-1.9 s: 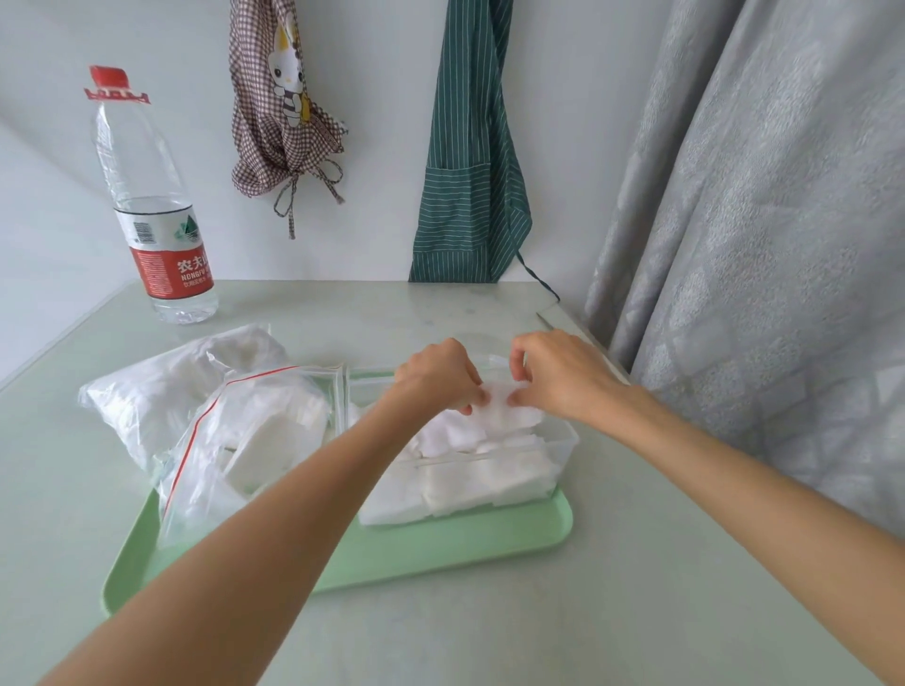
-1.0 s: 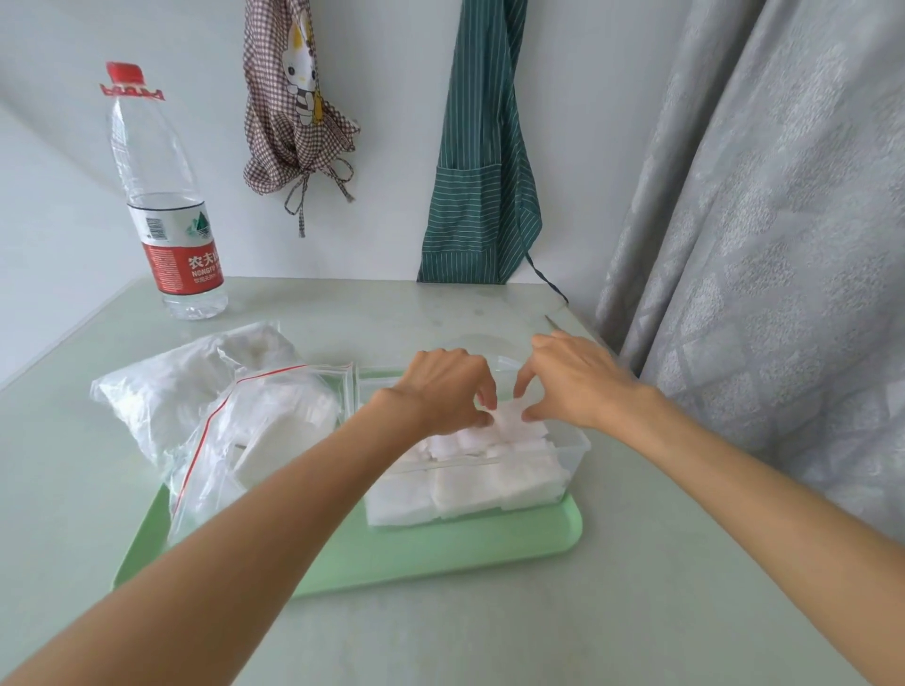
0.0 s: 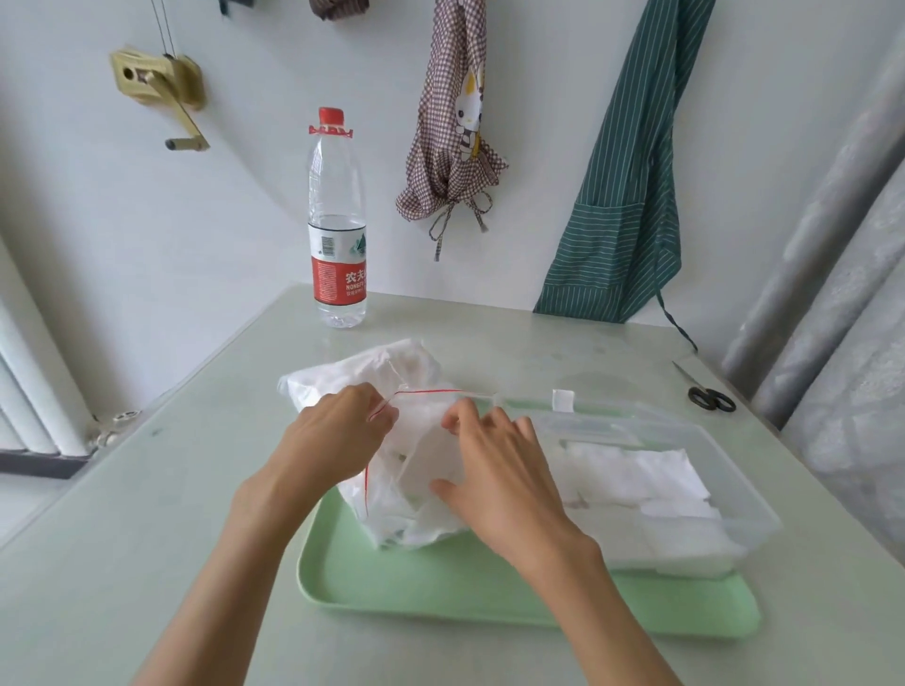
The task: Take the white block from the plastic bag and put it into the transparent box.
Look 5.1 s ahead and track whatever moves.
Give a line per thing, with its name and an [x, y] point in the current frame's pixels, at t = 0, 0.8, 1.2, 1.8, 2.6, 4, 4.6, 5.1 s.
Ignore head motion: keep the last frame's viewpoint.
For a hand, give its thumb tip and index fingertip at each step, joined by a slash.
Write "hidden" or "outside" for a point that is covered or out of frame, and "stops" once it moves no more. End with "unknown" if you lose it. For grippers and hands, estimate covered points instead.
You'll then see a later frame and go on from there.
clear zip bag with red seal: [413, 467] [425, 440] [425, 440] [425, 440] [425, 440] [405, 460] [401, 455] [425, 471]
white cotton pad: [436, 460] [581, 421] [560, 433] [638, 432] [585, 474] [606, 464] stops
white cotton pad: hidden hidden hidden hidden hidden hidden [411, 480] [517, 422]
left hand: [394, 406]/[379, 418] [504, 398]/[514, 377] [557, 426]/[553, 409] [538, 450]/[539, 437] [568, 464]/[594, 443] [362, 445]/[365, 468] [359, 440]/[370, 439] [394, 420]/[373, 375]
right hand: [426, 464]/[440, 410] [595, 424]/[583, 413] [566, 439]/[596, 427] [655, 438]/[670, 425] [611, 488]/[589, 458] [441, 457]/[424, 449] [384, 478]/[408, 474] [526, 419]/[530, 407]

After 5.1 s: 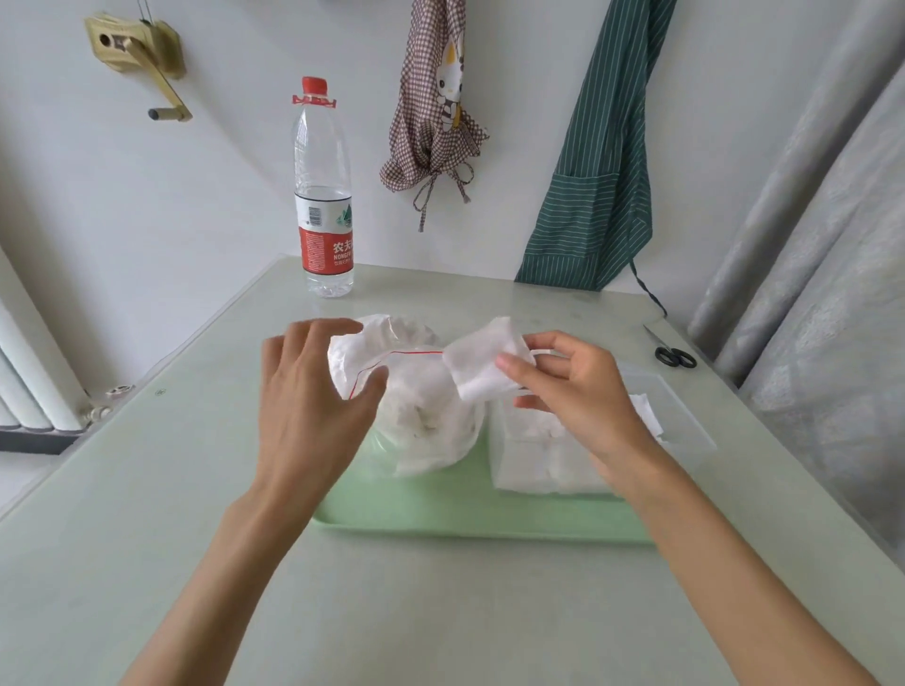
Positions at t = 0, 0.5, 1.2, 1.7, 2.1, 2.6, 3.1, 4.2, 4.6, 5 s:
clear zip bag with red seal: [413, 413] [413, 413] [413, 413] [413, 413] [413, 413] [392, 413] [399, 416] [381, 399] stops
white cotton pad: [486, 359] [667, 343] [633, 416] stops
white cotton pad: hidden hidden hidden hidden hidden hidden [441, 408] [593, 328] [583, 351] [545, 400]
left hand: [382, 366]/[362, 327] [658, 335]/[651, 329] [621, 392]/[618, 377] [606, 383]/[610, 373] [412, 366]/[398, 347] [398, 329]/[378, 363] [397, 344]/[377, 362] [575, 331]/[571, 332] [566, 353]/[560, 351] [521, 371]/[533, 364]
right hand: [497, 360]/[501, 351] [671, 347]/[666, 336] [637, 426]/[625, 402] [641, 419]/[623, 398] [449, 365]/[436, 357] [433, 419]/[417, 391] [435, 402]/[425, 401] [596, 331]/[609, 293] [580, 351]/[603, 325] [549, 395]/[571, 378]

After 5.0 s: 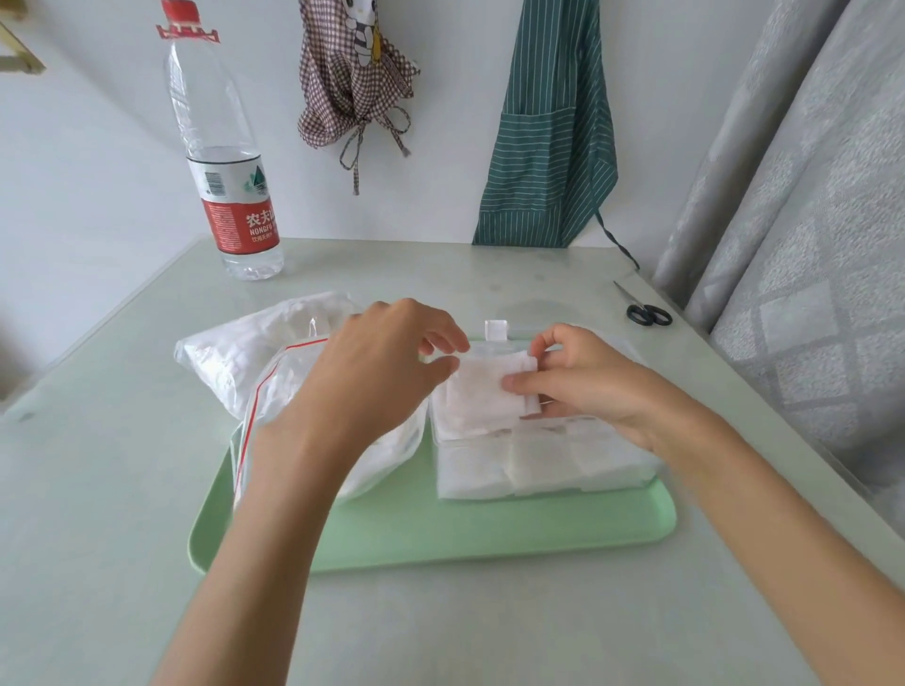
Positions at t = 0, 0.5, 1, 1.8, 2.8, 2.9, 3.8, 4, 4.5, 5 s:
clear zip bag with red seal: [280, 403] [280, 403] [280, 403] [280, 403] [280, 403] [280, 403] [280, 403] [301, 423] [295, 427] [290, 423]
white cotton pad: [488, 389] [469, 437] [467, 450] [472, 456] [479, 442] [479, 445] [473, 463] stops
white cotton pad: hidden hidden hidden hidden hidden hidden hidden hidden [306, 430] [451, 322]
left hand: [455, 355]/[471, 345] [456, 357]/[469, 340] [429, 367]/[430, 363] [447, 391]/[434, 353] [478, 422]/[480, 401] [484, 436]/[477, 403] [286, 396]/[243, 348] [268, 414]/[252, 424] [241, 404]/[234, 416] [414, 297]/[410, 290]
right hand: [496, 380]/[521, 357] [478, 438]/[489, 422] [480, 424]/[430, 445] [461, 445]/[451, 447] [493, 423]/[508, 404] [486, 430]/[508, 398] [396, 378]/[382, 381] [318, 424]/[305, 421] [315, 420]/[324, 424] [465, 328]/[461, 334]

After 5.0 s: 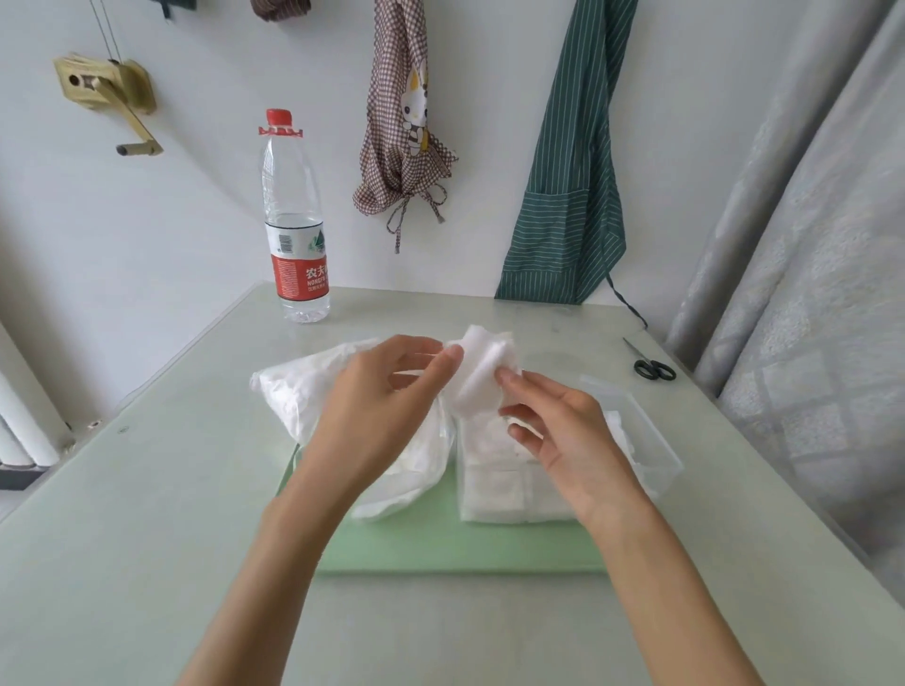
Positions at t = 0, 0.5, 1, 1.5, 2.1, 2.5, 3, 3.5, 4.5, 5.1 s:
white cotton pad: [484, 371] [541, 391] [551, 376] [564, 439] [552, 471] [554, 484] [559, 483] [559, 483] [559, 483] hidden
white cotton pad: [474, 356] [529, 365] [528, 368] [482, 345] [479, 346] [479, 351] [502, 368] [594, 396] [553, 450] [557, 465]
left hand: [457, 351]/[452, 344] [533, 386]/[512, 359] [539, 372]/[542, 367] [482, 345]/[492, 338] [481, 340]/[482, 341] [484, 344]/[481, 349] [490, 361]/[495, 358] [544, 438]/[556, 434] [548, 420]/[544, 422] [546, 452]/[545, 438]
right hand: [492, 375]/[489, 380] [541, 365]/[530, 374] [539, 380]/[537, 362] [567, 438]/[551, 434] [554, 469]/[554, 444] [543, 465]/[543, 451] [551, 386]/[555, 395] [599, 395]/[590, 386] [555, 452]/[543, 437] [558, 459]/[552, 443]

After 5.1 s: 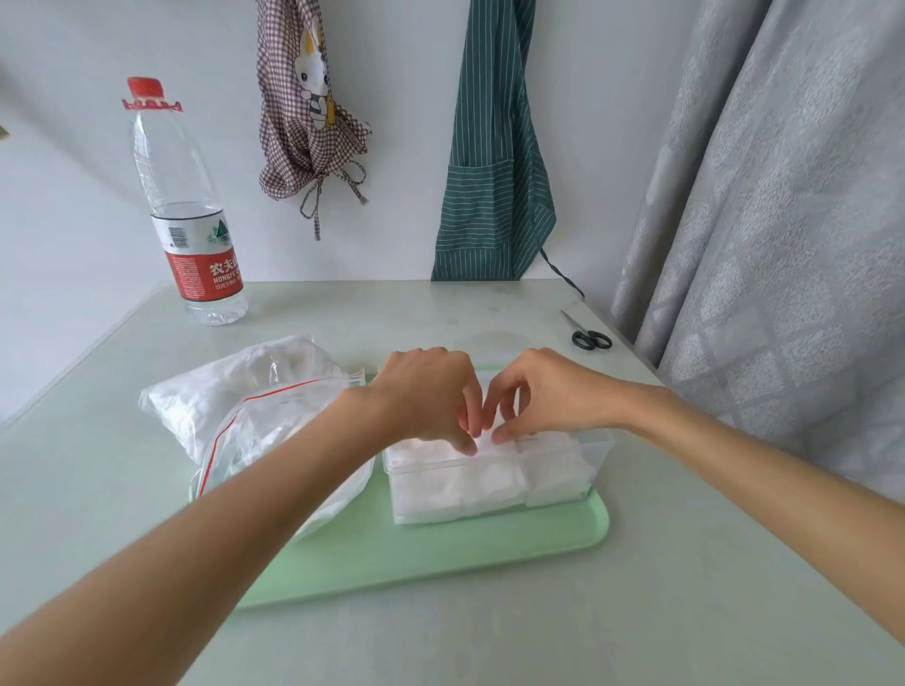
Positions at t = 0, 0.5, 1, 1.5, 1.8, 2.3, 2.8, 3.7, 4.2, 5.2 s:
clear zip bag with red seal: [262, 431] [262, 431] [262, 431] [246, 478] [253, 467] [229, 457] [237, 462] stops
white cotton pad: [491, 453] [481, 453] hidden hidden hidden hidden hidden hidden hidden [485, 481]
stack of white cotton pads: hidden hidden hidden hidden hidden [260, 441] [306, 373] [453, 355] [442, 329] [414, 298]
white cotton pad: hidden hidden hidden hidden hidden hidden hidden hidden [466, 357] [523, 404]
left hand: [479, 440]/[477, 425] [462, 437]/[469, 431] [264, 441]/[242, 403] [249, 447]/[271, 404] [246, 442]/[263, 388] [220, 433]/[241, 375] [246, 364]/[254, 354] [450, 344]/[453, 359] [439, 334]/[455, 333] [403, 299]/[427, 314]
right hand: [492, 445]/[484, 430] [504, 453]/[495, 449] [296, 433]/[288, 430] [307, 513]/[310, 502] [300, 455]/[282, 453] [317, 479]/[290, 471] [338, 379]/[326, 381] [474, 349]/[491, 321] [467, 347]/[471, 340] [516, 403]/[525, 389]

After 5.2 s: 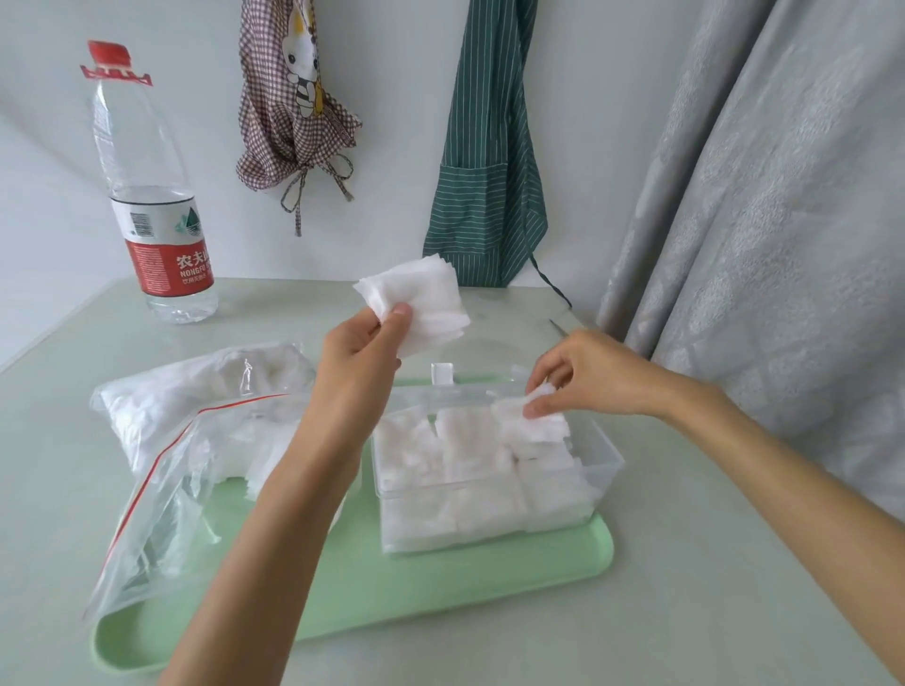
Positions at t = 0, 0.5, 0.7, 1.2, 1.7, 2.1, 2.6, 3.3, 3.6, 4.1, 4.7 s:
stack of white cotton pads: [417, 303] [422, 310] [438, 333] [468, 348] [465, 351] [445, 338] [450, 341] [485, 369] [477, 361] [480, 350] [505, 376]
white cotton pad: hidden hidden hidden hidden [477, 372] [554, 413] [541, 443] [546, 451] stops
left hand: [404, 303]/[430, 320] [410, 307]/[433, 321] [430, 325]/[434, 350] [462, 351]/[483, 352] [461, 350]/[487, 371] [427, 328]/[445, 346] [431, 329]/[451, 346] [452, 350]/[475, 363] [458, 345]/[480, 366] [451, 338]/[458, 361] [477, 377]/[514, 358]
right hand: [518, 418]/[528, 403] [522, 429]/[509, 418] [518, 455]/[503, 422] [461, 370]/[457, 315] [481, 375]/[485, 376] [548, 402]/[533, 401] [546, 460]/[538, 432] [475, 411]/[467, 344] [497, 363]/[479, 347] [507, 352]/[495, 348] [511, 377]/[494, 364]

